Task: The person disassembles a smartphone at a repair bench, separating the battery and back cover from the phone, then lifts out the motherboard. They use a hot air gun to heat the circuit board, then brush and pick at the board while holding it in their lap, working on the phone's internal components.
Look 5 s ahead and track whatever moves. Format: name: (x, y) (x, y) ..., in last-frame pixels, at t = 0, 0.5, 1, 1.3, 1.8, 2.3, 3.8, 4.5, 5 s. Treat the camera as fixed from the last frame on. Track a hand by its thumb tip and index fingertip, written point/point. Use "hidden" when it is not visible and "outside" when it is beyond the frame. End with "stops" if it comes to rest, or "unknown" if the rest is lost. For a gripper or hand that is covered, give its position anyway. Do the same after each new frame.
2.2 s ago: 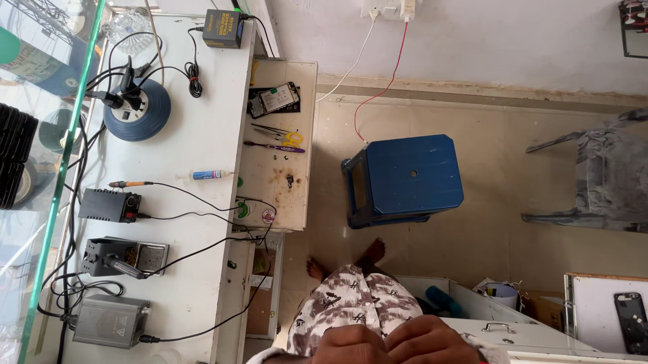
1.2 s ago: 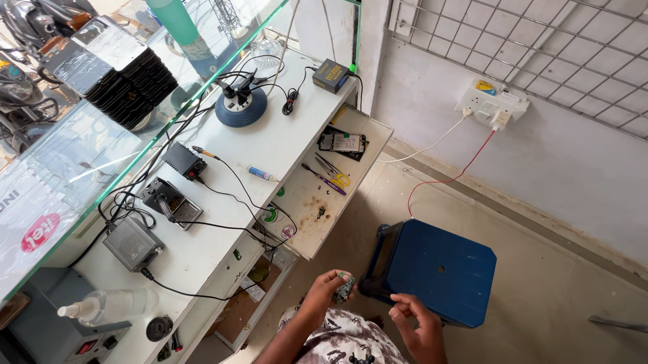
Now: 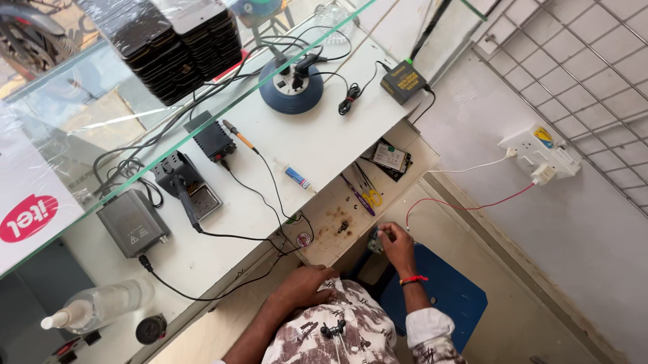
green circuit board: (376, 242) (371, 195) (391, 162) (410, 193) (440, 241) hidden hidden hidden (369, 241)
left hand: (341, 293)/(345, 273) (329, 278)/(330, 267) (333, 269)/(329, 262) (323, 280)/(321, 276) (424, 257)/(419, 253) (427, 250)/(394, 232) (356, 234)/(341, 227) (356, 231)/(349, 231) (354, 228)/(359, 227)
right hand: (370, 216)/(371, 211) (362, 183)/(359, 171) (384, 154)/(378, 154) (375, 172)/(392, 180) (428, 209)/(435, 227) (423, 261)/(384, 241) (352, 243)/(339, 239) (353, 241)/(349, 245) (354, 238)/(348, 233)

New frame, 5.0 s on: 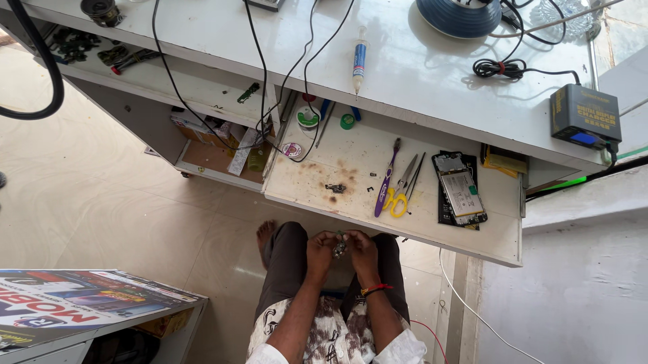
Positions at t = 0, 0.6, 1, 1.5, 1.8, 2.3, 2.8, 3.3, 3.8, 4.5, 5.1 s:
green circuit board: (340, 246) (330, 276) (334, 291) (346, 303) (368, 308) (371, 324) (347, 303) (344, 318) (344, 320) (334, 302) (330, 301)
purple toothbrush: (387, 178) (387, 175) (444, 229) (392, 308) (412, 298) (409, 306) (398, 310) (391, 327) (383, 327) (354, 315) (351, 311)
left hand: (344, 219)/(350, 225) (328, 277)/(335, 256) (337, 315)/(333, 260) (355, 326)/(340, 285) (354, 328)/(350, 294) (359, 333)/(367, 291) (328, 292)/(358, 273) (309, 290)/(362, 302) (308, 292)/(364, 306) (297, 279)/(355, 285) (291, 284)/(349, 285)
right hand: (332, 219)/(334, 212) (376, 190)/(393, 171) (450, 268)/(449, 241) (375, 337)/(376, 315) (390, 324)/(390, 313) (393, 329)/(390, 333) (403, 332)/(406, 306) (401, 346)/(400, 321) (393, 346)/(391, 321) (371, 343)/(365, 319) (368, 343)/(364, 315)

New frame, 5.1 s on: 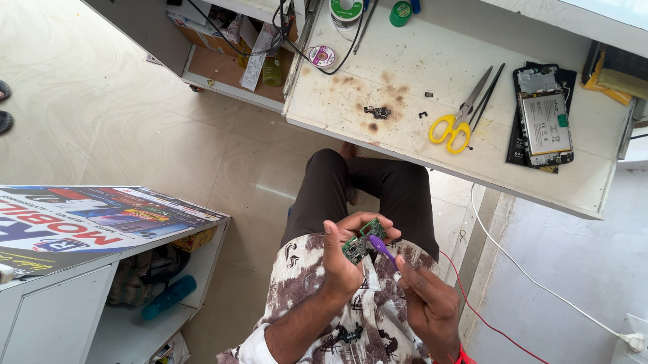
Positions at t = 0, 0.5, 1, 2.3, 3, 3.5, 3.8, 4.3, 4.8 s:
green circuit board: (363, 242) (362, 242) (370, 240) (385, 250) (387, 224) (385, 222) (383, 220) (376, 216) (373, 217)
purple toothbrush: (386, 253) (381, 257) (391, 248) (401, 253) (399, 227) (398, 223) (391, 226) (379, 223) (383, 220)
left hand: (319, 223)/(385, 224) (323, 221)/(385, 225) (335, 214)/(393, 223) (341, 228)/(413, 231) (398, 232)/(408, 189) (392, 228)/(406, 189) (386, 223)/(406, 193) (362, 205)/(393, 192) (380, 215)/(393, 191)
right hand: (399, 282)/(399, 257) (406, 282)/(401, 256) (404, 282)/(404, 258) (399, 273)/(409, 261) (397, 248)/(404, 230) (394, 246)/(404, 228) (390, 248)/(400, 230) (382, 247)/(387, 228) (384, 244)/(390, 225)

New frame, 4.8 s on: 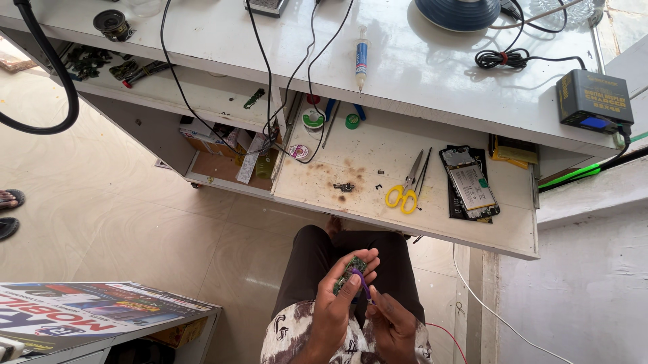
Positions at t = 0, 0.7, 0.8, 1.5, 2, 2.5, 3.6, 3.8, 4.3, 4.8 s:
green circuit board: (349, 275) (351, 276) (347, 274) (336, 270) (369, 287) (374, 301) (376, 302) (375, 303) (372, 301) (360, 292)
purple toothbrush: (363, 284) (365, 291) (361, 291) (357, 285) (374, 261) (369, 265) (367, 265) stops
left hand: (354, 272)/(365, 251) (362, 290)/(363, 247) (358, 287)/(361, 245) (344, 269)/(349, 245) (372, 289)/(377, 284) (381, 305)/(386, 295) (381, 303)/(384, 297) (379, 303)/(384, 298) (379, 303)/(382, 296) (366, 295)/(364, 286)
right hand: (368, 308)/(370, 287) (366, 313)/(370, 292) (366, 313)/(369, 291) (364, 309)/(365, 287) (372, 282)/(370, 260) (368, 282)/(370, 257) (365, 278)/(365, 255) (364, 280)/(367, 255) (363, 281)/(365, 257) (360, 287)/(363, 259)

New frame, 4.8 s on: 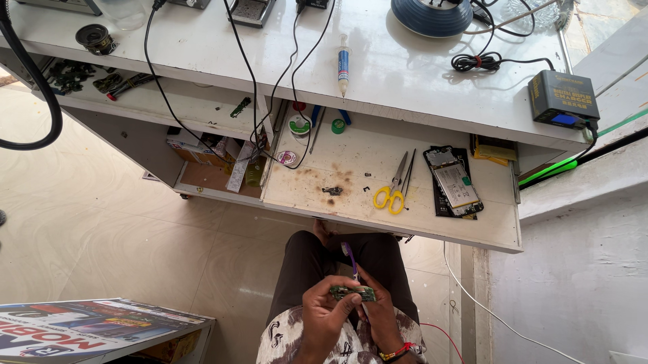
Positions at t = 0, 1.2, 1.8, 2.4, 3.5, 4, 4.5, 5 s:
green circuit board: (352, 293) (323, 285) (249, 335) outside outside outside outside outside
purple toothbrush: (353, 267) (362, 176) (334, 149) (335, 153) outside outside outside outside
left hand: (358, 296)/(356, 287) (337, 270)/(335, 262) (295, 239)/(294, 234) outside outside outside outside outside
right hand: (353, 289)/(355, 262) (371, 201)/(369, 178) (251, 234)/(242, 231) (335, 165)/(333, 156) outside outside outside outside

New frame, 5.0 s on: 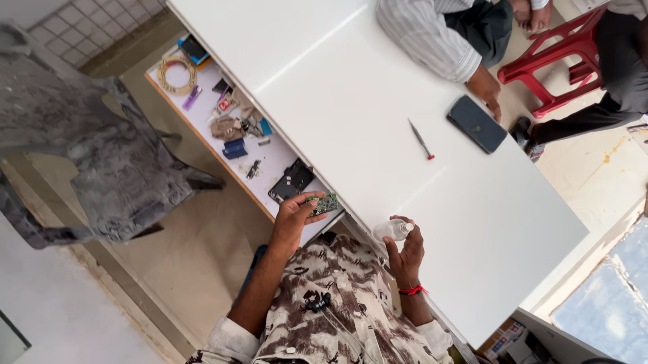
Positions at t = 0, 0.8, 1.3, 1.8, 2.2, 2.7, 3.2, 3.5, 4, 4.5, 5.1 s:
green circuit board: (323, 204) (247, 180) (235, 199) (230, 197) (219, 191) (221, 207) (228, 206) (228, 205) (204, 190) (211, 192) (234, 210)
purple toothbrush: (302, 208) (302, 208) (302, 208) (302, 208) (302, 208) (302, 208) (302, 208) (302, 208) (302, 208) (306, 203) (293, 236)
small clear dropper bottle: (392, 231) (248, 217) (225, 234) (213, 248) (265, 242) (294, 226) (293, 235) (296, 218) (264, 176) (261, 172) (261, 172)
left hand: (315, 200)/(324, 193) (240, 175)/(254, 172) (225, 190)/(243, 193) (221, 187)/(240, 188) (214, 187)/(228, 185) (222, 205)/(235, 202) (230, 205)/(243, 201) (231, 203)/(244, 200) (205, 187)/(217, 181) (213, 189)/(226, 184) (232, 210)/(245, 205)
right hand: (381, 231)/(400, 213) (236, 219)/(251, 190) (213, 230)/(235, 208) (205, 237)/(227, 217) (265, 226)/(295, 212) (286, 202)/(317, 201) (277, 225)/(318, 234) (285, 195)/(315, 197) (242, 155)/(283, 152) (270, 189)/(271, 176) (282, 220)/(285, 216)

